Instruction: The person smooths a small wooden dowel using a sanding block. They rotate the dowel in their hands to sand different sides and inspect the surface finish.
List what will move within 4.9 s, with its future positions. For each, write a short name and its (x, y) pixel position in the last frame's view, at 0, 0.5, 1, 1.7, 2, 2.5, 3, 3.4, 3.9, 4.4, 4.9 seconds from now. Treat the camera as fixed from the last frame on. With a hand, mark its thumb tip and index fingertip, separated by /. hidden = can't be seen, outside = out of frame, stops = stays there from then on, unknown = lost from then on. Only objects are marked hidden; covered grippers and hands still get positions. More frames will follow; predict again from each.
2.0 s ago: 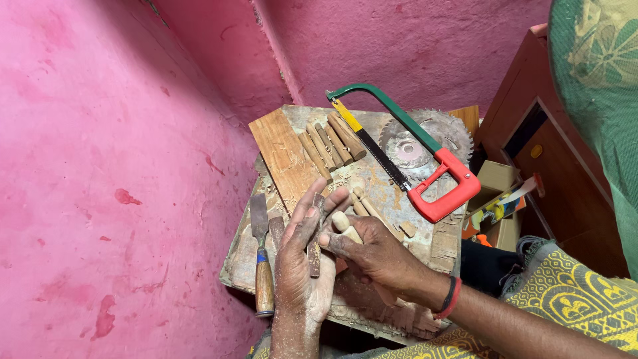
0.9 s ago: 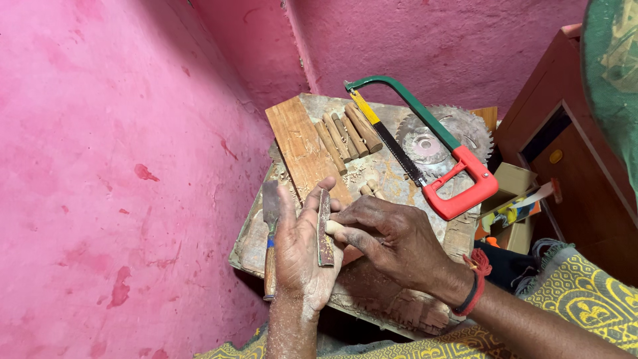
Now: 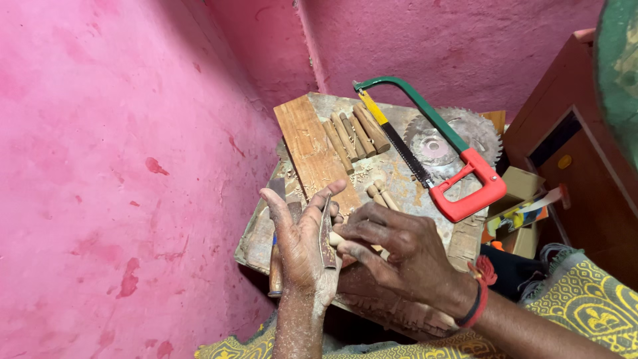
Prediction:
small pale wooden dowel with rounded head: (337, 240) (337, 242) (336, 242) (334, 242) (338, 235) (337, 231) (335, 224) (332, 238) (330, 237) (334, 228) (336, 222)
right hand: (346, 245)/(340, 230) (346, 240)/(339, 227) (344, 239)/(339, 235) (342, 243)/(338, 233) (342, 237)/(342, 235) (343, 232)/(340, 225) (342, 233)/(338, 219) (339, 239)/(333, 227) (339, 241)/(334, 226) (343, 241)/(339, 225) (345, 232)/(343, 220)

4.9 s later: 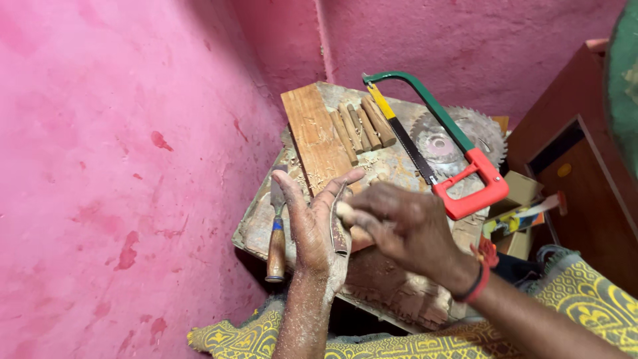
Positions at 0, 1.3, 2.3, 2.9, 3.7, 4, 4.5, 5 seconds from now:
small pale wooden dowel with rounded head: (345, 210) (342, 216) (344, 218) (345, 214) (340, 229) stops
right hand: (354, 220)/(352, 209) (354, 223)/(345, 208) (354, 230)/(350, 213) (355, 221)/(349, 211) (349, 226)/(342, 214) (352, 225)/(346, 217) stops

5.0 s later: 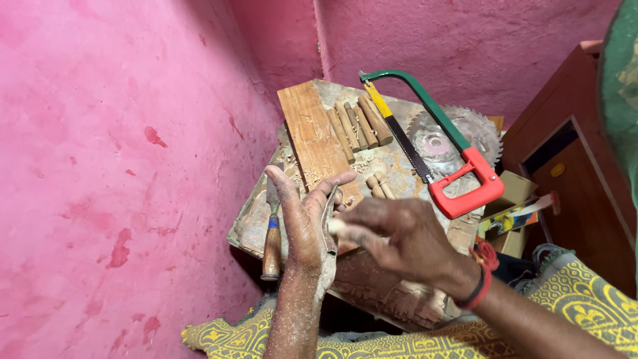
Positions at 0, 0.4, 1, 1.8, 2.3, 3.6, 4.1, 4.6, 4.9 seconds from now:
small pale wooden dowel with rounded head: (337, 227) (338, 211) (342, 215) (337, 210) (339, 213) stops
right hand: (344, 229)/(338, 219) (347, 219)/(341, 207) (351, 219)/(345, 204) (345, 221)/(344, 208) (344, 223)/(343, 212) (345, 220)/(344, 209) (352, 224)/(347, 215) (352, 220)/(344, 208) (346, 219)/(342, 210)

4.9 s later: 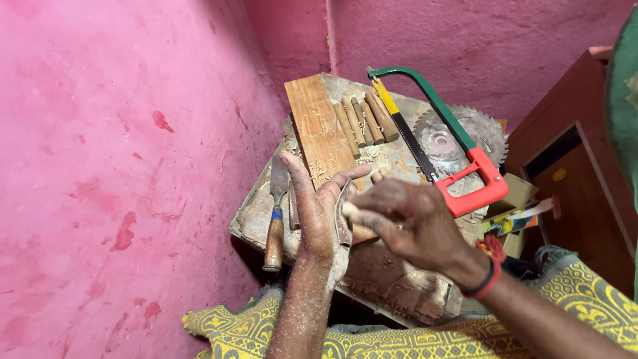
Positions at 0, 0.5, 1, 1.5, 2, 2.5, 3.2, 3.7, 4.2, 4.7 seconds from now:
small pale wooden dowel with rounded head: (350, 209) (349, 208) (353, 207) (347, 223) (346, 226) (341, 227) (348, 218) (350, 209) (351, 208) (354, 206)
right hand: (357, 214)/(352, 205) (359, 213)/(357, 206) (362, 217)/(359, 208) (361, 230)/(355, 218) (362, 228)/(352, 212) (355, 232)/(351, 218) (358, 221)/(353, 209) (361, 211)/(355, 203) (361, 213)/(358, 205) (364, 211)/(354, 201)

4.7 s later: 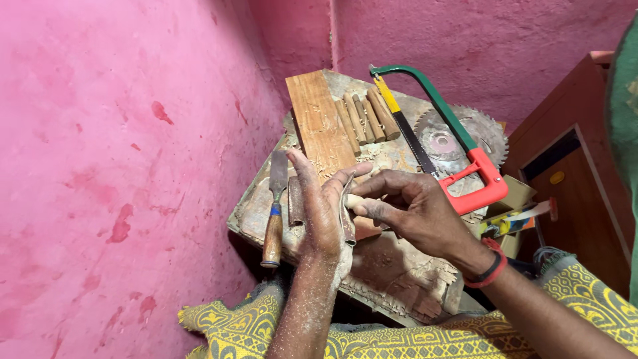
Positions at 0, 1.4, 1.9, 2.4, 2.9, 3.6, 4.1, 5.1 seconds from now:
small pale wooden dowel with rounded head: (355, 202) (354, 210) (349, 216) (355, 198) (349, 197) (344, 217) stops
right hand: (365, 208)/(354, 197) (363, 213)/(358, 207) (360, 221)/(354, 212) (364, 212)/(356, 193) (362, 213)/(360, 200) (361, 224)/(355, 213) (358, 219)/(354, 208) (365, 219)/(356, 204)

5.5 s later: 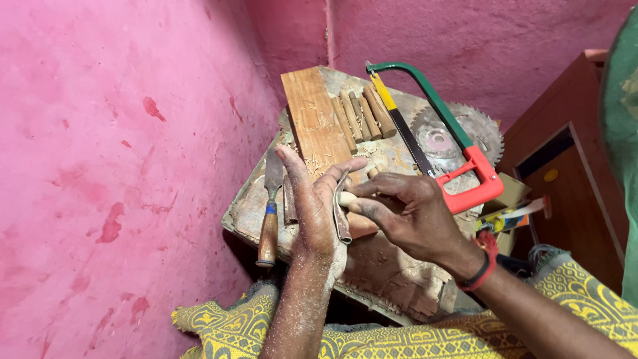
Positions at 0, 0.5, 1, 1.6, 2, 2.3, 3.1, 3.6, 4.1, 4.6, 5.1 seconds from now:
small pale wooden dowel with rounded head: (348, 199) (351, 200) (343, 218) (348, 205) (348, 200) (347, 218) (347, 219) (355, 200) (355, 201) (355, 197) (353, 204)
right hand: (362, 209)/(357, 200) (363, 207)/(358, 192) (355, 224)/(349, 205) (355, 210)/(351, 203) (355, 212)/(352, 203) (358, 213)/(350, 205) (359, 220)/(353, 210) (363, 211)/(358, 200) (360, 204)/(358, 202) (365, 202)/(360, 194) (364, 218)/(356, 196)

